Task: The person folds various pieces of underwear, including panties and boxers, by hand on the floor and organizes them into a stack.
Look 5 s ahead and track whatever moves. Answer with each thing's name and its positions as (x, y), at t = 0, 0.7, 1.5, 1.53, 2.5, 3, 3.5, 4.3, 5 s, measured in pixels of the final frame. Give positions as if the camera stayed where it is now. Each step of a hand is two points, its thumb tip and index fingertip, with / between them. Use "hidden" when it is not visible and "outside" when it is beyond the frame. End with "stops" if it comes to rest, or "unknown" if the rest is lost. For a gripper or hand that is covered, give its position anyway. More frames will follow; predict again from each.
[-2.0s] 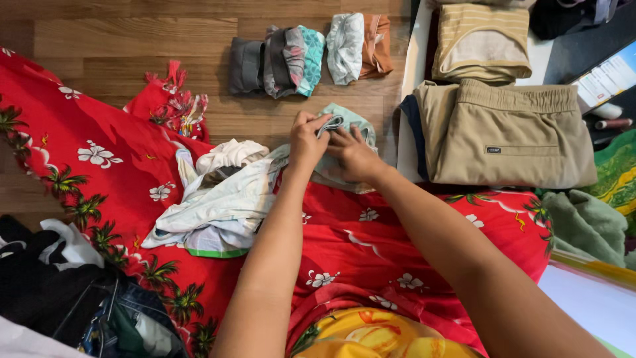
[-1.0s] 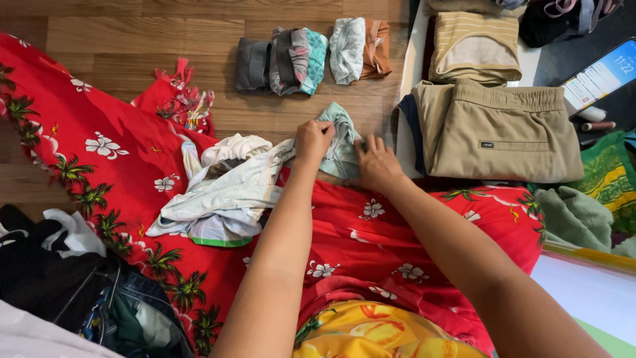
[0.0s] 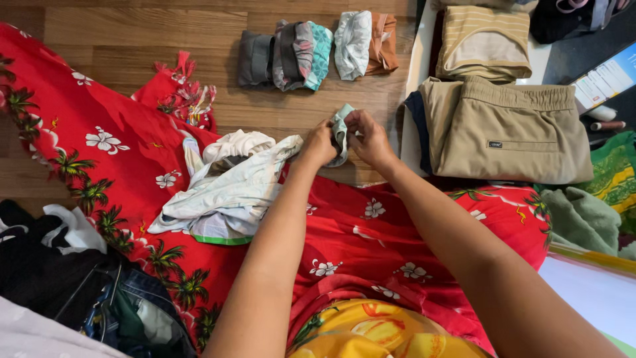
mint green panties: (340, 132) (337, 125) (345, 130) (345, 130) (347, 121) (355, 88) (333, 26) (342, 39) (342, 39)
white panties with teal wavy stripes: (235, 189) (235, 189) (235, 189) (235, 189) (235, 189) (235, 189) (235, 189) (214, 192) (309, 140)
left hand: (337, 141)/(335, 131) (331, 144)/(329, 121) (342, 163)/(344, 150) (343, 160)/(342, 150) (343, 136)/(330, 123) (328, 129)/(314, 108) (327, 129)/(315, 112) (262, 147)/(262, 138) (265, 137)/(245, 103)
right hand: (347, 136)/(346, 122) (335, 145)/(331, 136) (356, 133)/(370, 125) (357, 133)/(372, 125) (354, 134)/(374, 101) (367, 107)/(373, 88) (344, 72)/(333, 40) (303, 150)/(292, 123) (320, 128)/(291, 134)

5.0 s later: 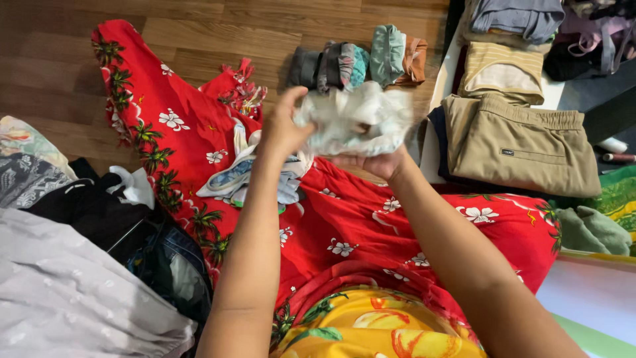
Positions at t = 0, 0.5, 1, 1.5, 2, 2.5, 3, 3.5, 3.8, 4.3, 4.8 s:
white panties with teal wavy stripes: (356, 121) (354, 141) (344, 108) (370, 124) (355, 125) (354, 105) (376, 123) (371, 106) (376, 104) (358, 131) (355, 133)
left hand: (319, 119)/(307, 90) (336, 127)/(344, 132) (294, 92)/(322, 74) (318, 134)/(310, 132) (300, 109)/(299, 89) (298, 146)/(300, 135) (300, 117)/(294, 112) (280, 88)/(281, 74) (272, 90)/(275, 79) (304, 111)/(286, 86) (355, 168)/(349, 169)
right hand: (365, 116)/(339, 122) (385, 129)/(372, 117) (363, 145)/(353, 139) (427, 137)/(426, 130) (427, 150)/(427, 120) (418, 147)/(418, 125) (466, 103)/(478, 98) (473, 88)/(478, 80) (494, 76)/(507, 61) (430, 104)/(425, 93) (368, 178)/(362, 172)

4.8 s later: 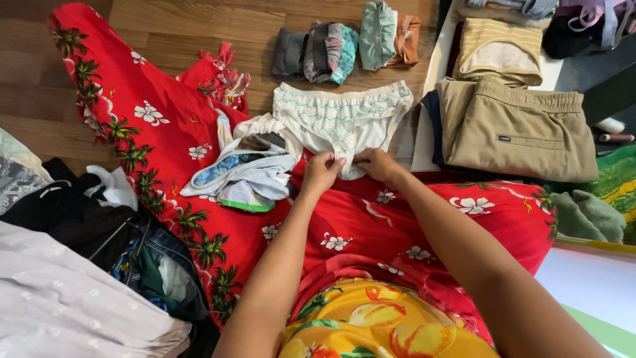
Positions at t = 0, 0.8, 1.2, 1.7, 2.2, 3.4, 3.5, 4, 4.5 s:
white panties with teal wavy stripes: (343, 121) (344, 129) (348, 132) (348, 131) (348, 139) (372, 141) (373, 142) (355, 142) (351, 149)
light blue panties: (243, 175) (243, 175) (229, 171) (242, 158) stops
left hand: (344, 159)/(338, 160) (333, 175)/(324, 163) (303, 142)/(303, 141) (351, 180)/(342, 130) (331, 133)/(333, 121) (366, 128)/(369, 110) (365, 135)/(373, 114) (347, 116)/(349, 97) (334, 124)/(321, 109)
right hand: (358, 168)/(352, 161) (357, 186)/(366, 179) (360, 183)/(371, 174) (369, 185)/(377, 174) (357, 125)/(348, 113) (398, 125)/(406, 109) (396, 126)/(406, 114) (363, 122)/(362, 109) (370, 111)/(371, 109)

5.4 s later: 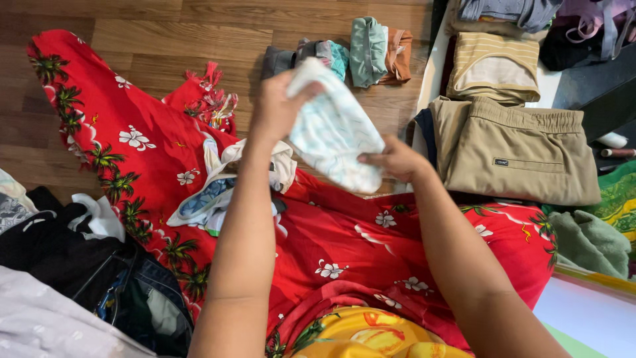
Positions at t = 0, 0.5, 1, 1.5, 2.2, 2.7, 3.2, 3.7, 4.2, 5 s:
white panties with teal wavy stripes: (333, 127) (336, 151) (353, 145) (352, 152) (347, 152) (345, 145) (347, 146) (348, 140) (358, 137) (417, 64)
left hand: (322, 92)/(314, 88) (306, 130)/(297, 129) (334, 142)/(334, 121) (345, 149)/(345, 133) (337, 151)/(338, 136) (339, 154)/(342, 143) (340, 154)/(344, 145) (346, 159)/(346, 131) (354, 160)/(355, 147) (380, 144)/(360, 114)
right hand: (361, 161)/(355, 150) (333, 161)/(332, 140) (329, 177)/(329, 149) (370, 150)/(374, 140) (355, 181)/(365, 157) (364, 169)/(363, 154) (352, 154)/(351, 143) (353, 150)/(367, 132) (363, 142)/(365, 134) (420, 81)/(440, 57)

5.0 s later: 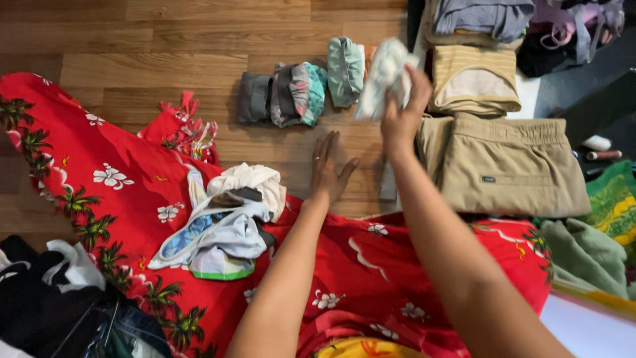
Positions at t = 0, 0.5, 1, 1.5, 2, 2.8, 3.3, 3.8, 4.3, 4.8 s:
white panties with teal wavy stripes: (386, 80) (371, 51) (368, 46) stops
plain cream panties: (253, 183) (253, 183) (253, 183) (246, 190) (249, 213) (294, 210) (273, 212) (278, 201) (276, 204) (319, 235)
light blue panties: (214, 236) (214, 236) (214, 236) (214, 236) (205, 247) (176, 287) outside stops
green-trimmed pastel panties: (221, 265) (221, 265) (221, 265) (221, 265) (221, 265) (182, 317) outside stops
left hand: (356, 161)/(334, 133) (350, 163)/(332, 130) (341, 167)/(329, 136) (250, 168)/(241, 151) (256, 146)/(258, 154) (264, 176)/(250, 164) (287, 177)/(283, 169) (279, 168)/(282, 165) (222, 172)/(231, 171) (240, 137)/(272, 114)
right hand: (390, 96)/(407, 73) (337, 107)/(337, 70) (332, 100)/(335, 57) (308, 195)/(295, 168) (317, 164)/(308, 160) (315, 219)/(311, 210) (306, 226)/(312, 230) (318, 215)/(310, 206) (358, 187)/(344, 155) (382, 192)/(352, 187)

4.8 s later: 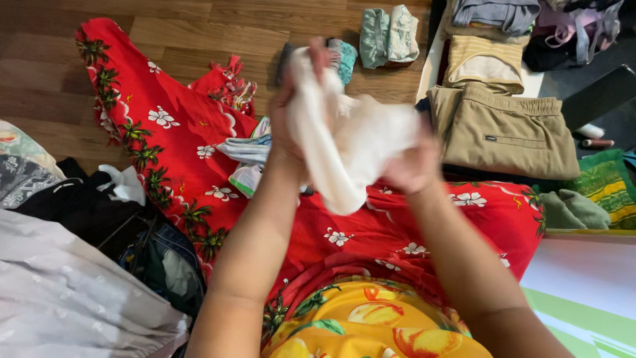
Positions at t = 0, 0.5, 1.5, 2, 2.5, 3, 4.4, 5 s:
plain cream panties: (348, 134) (373, 107) (355, 125) (345, 100) (341, 93) (353, 109) (349, 157) (349, 158)
left hand: (288, 66)/(316, 50) (303, 141)/(287, 146) (254, 117)/(260, 112) (236, 92)/(248, 88) (223, 88)/(218, 65) (230, 93)/(232, 89) (341, 122)/(339, 120) (344, 131)/(336, 104)
right hand: (402, 140)/(376, 134) (418, 114)/(431, 85) (438, 105)/(450, 105) (462, 84)/(464, 79) (474, 69)/(480, 63) (492, 67)/(495, 74) (353, 158)/(344, 139) (345, 134)/(348, 131)

